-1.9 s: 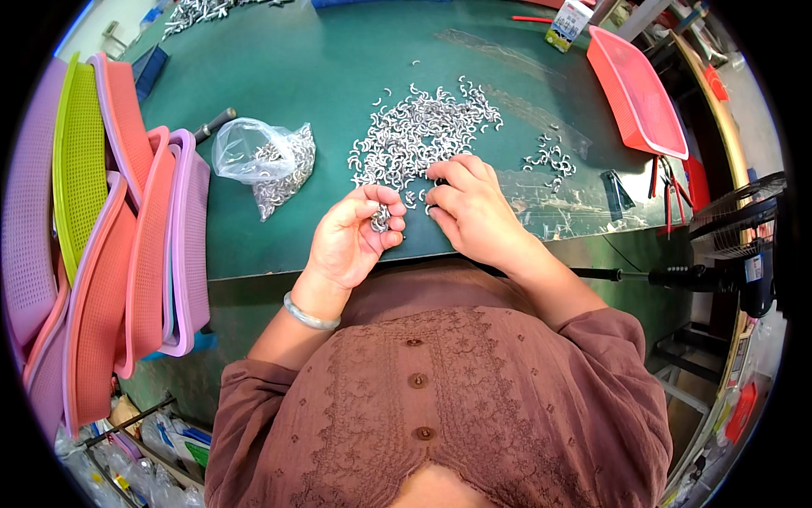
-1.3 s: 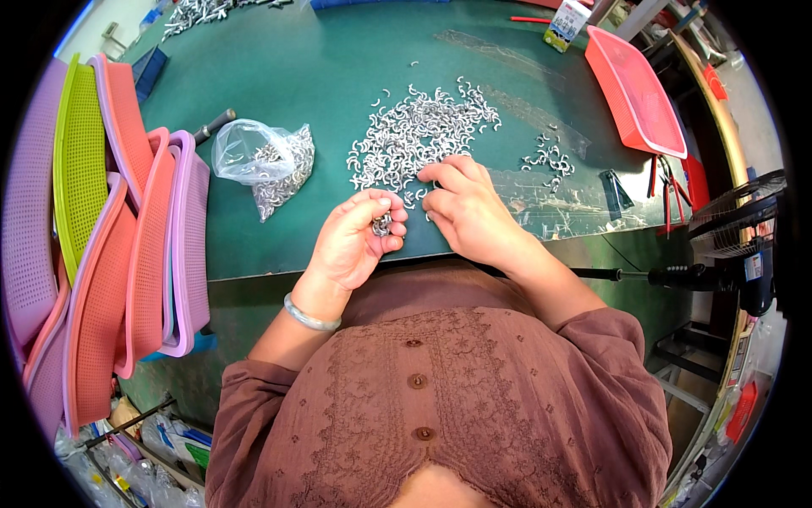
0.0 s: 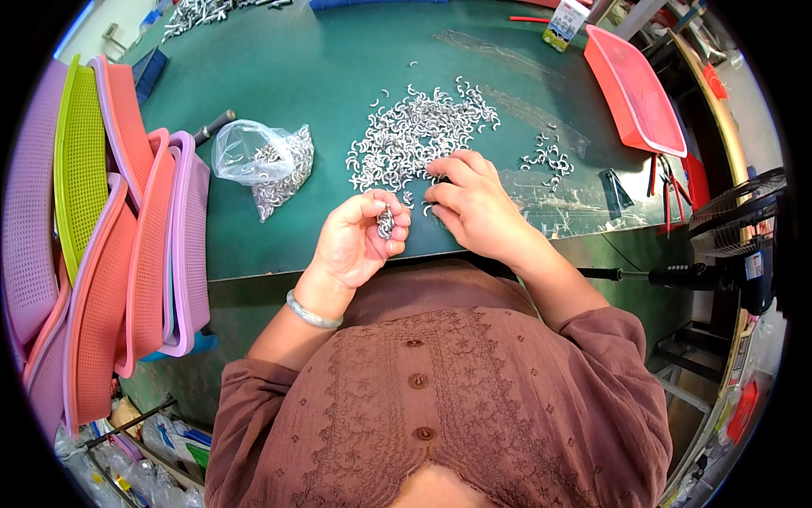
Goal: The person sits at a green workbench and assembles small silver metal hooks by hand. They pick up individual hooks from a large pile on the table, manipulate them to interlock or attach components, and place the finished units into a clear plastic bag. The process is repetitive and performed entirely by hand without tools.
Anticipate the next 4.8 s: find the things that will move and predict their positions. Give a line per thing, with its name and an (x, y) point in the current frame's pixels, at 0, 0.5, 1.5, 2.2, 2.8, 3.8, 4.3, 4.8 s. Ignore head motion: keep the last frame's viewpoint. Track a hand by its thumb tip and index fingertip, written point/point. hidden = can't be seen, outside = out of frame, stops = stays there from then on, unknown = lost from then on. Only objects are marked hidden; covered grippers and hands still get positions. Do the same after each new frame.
handful of small silver hooks: (384, 222) (386, 225) (395, 232) (394, 229) (397, 233) (376, 225) (376, 227) (390, 226)
left hand: (377, 201)/(390, 207) (385, 196)/(395, 204) (401, 203)/(408, 211) (393, 205)/(403, 207) (407, 204)/(414, 214) (375, 199)/(373, 210) (385, 199)/(382, 200) (397, 197)/(402, 198)
right hand: (439, 209)/(433, 199) (435, 212)/(435, 204) (439, 208)/(440, 198) (443, 207)/(438, 200) (424, 204)/(416, 193) (432, 211)/(429, 203) (429, 203)/(428, 200) (417, 208)/(417, 200)

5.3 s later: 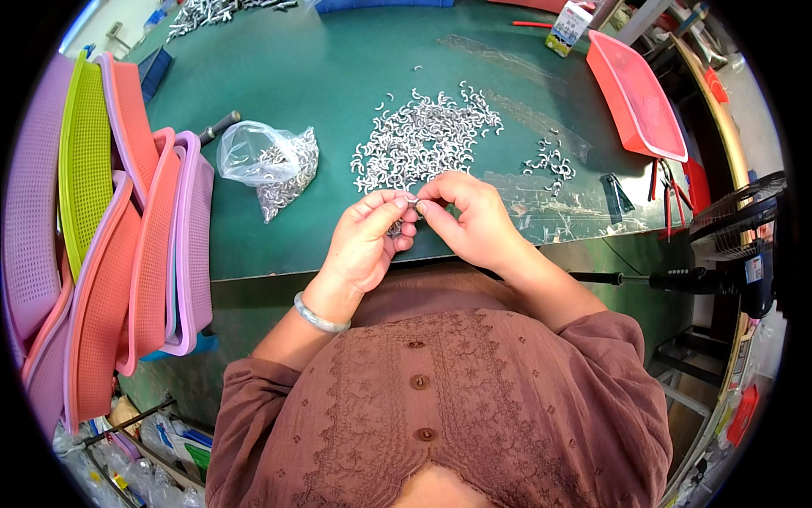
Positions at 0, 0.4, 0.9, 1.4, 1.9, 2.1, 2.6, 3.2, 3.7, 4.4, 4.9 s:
left hand: (399, 199)/(410, 198) (401, 200)/(412, 196) (399, 200)/(408, 197) (403, 203)/(412, 199) (398, 203)/(407, 198) (383, 195)/(395, 197) (392, 194)/(402, 199) (404, 201)/(412, 209) (398, 201)/(408, 209) stops
right hand: (422, 209)/(426, 202) (422, 208)/(426, 203) (420, 214)/(426, 209) (418, 215)/(425, 212) (425, 209)/(429, 205) (436, 204)/(432, 199) stops

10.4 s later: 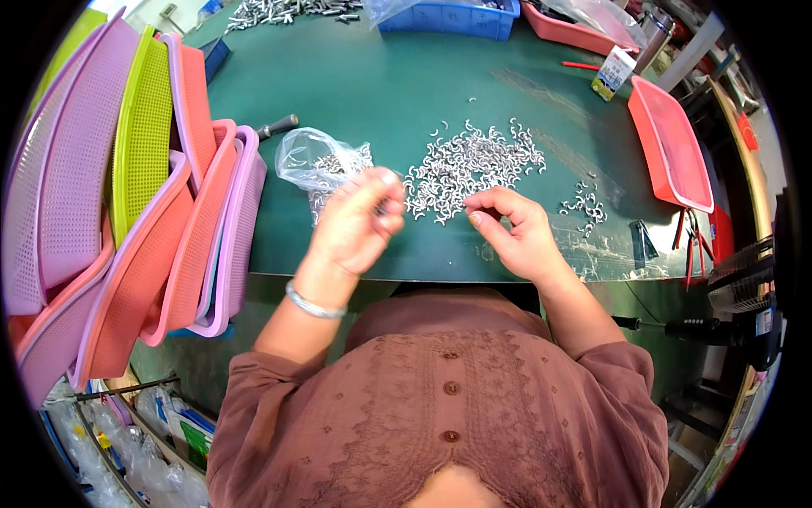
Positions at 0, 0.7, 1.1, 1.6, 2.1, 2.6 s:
left hand: (387, 176)/(388, 181) (320, 133)/(325, 126) (332, 144)/(334, 127) (398, 191)/(411, 176) (404, 209)/(423, 199) (403, 208)/(426, 199)
right hand: (474, 219)/(466, 206) (483, 214)/(477, 204) (457, 193)/(447, 172) (466, 226)/(457, 214) (450, 175)/(435, 171) (439, 173)/(434, 175)

